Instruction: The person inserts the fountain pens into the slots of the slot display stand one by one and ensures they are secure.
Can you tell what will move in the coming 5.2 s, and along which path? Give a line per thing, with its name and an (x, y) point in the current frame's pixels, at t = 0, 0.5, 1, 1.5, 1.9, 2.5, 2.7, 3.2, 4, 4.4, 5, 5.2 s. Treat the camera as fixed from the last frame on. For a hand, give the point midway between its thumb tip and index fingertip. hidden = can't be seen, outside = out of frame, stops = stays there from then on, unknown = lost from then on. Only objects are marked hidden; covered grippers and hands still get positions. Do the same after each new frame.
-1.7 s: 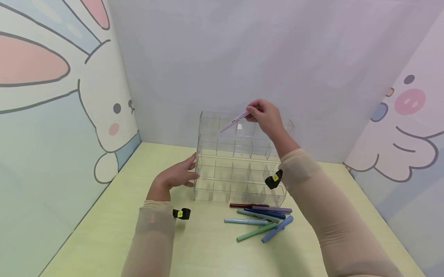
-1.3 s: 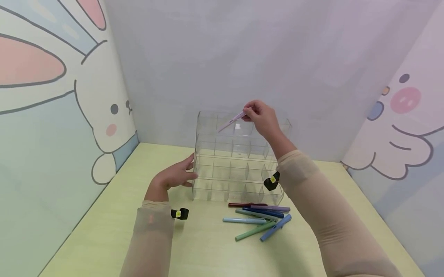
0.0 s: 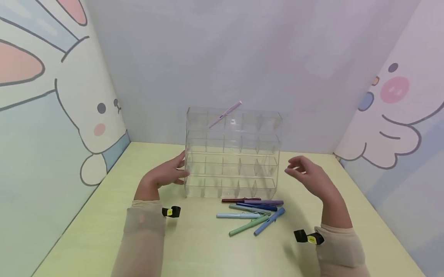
purple fountain pen: (264, 202) (264, 202) (264, 202) (271, 190) (279, 178) (286, 172) (284, 168) (284, 158) (278, 129) (272, 108) (262, 103) (252, 109)
right hand: (289, 168) (280, 205) (279, 208) (281, 187) (289, 170) (294, 155) (297, 152) (304, 149) (297, 117) (289, 93) (277, 88) (269, 94)

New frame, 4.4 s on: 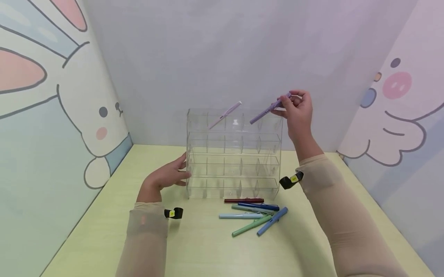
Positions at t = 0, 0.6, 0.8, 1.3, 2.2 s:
purple fountain pen: (271, 108) (261, 103) (252, 108) (246, 114) (243, 116)
right hand: (289, 92) (276, 88) (268, 93) (261, 99) (258, 100)

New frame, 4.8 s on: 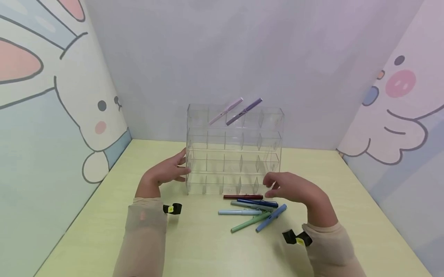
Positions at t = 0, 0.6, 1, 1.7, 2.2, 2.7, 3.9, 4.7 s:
light green fountain pen: (250, 222) (250, 222) (250, 222) (247, 216) (247, 214) (246, 206) (253, 182) (262, 165)

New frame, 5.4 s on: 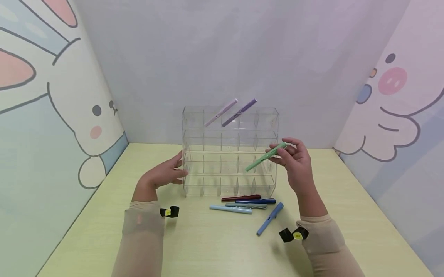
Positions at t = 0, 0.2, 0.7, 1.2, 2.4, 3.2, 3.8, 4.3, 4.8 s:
light green fountain pen: (266, 156) (269, 154) (271, 153) (278, 141) (280, 97) (261, 110) (259, 113) stops
right hand: (283, 145) (287, 143) (290, 142) (298, 129) (300, 81) (279, 97) (275, 99) stops

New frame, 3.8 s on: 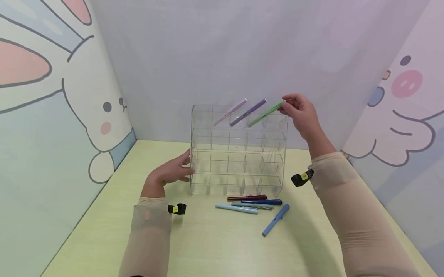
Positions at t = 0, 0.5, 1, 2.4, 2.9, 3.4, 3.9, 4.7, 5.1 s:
right hand: (285, 100) (284, 99) (285, 100) (304, 161) (289, 202) (288, 214) stops

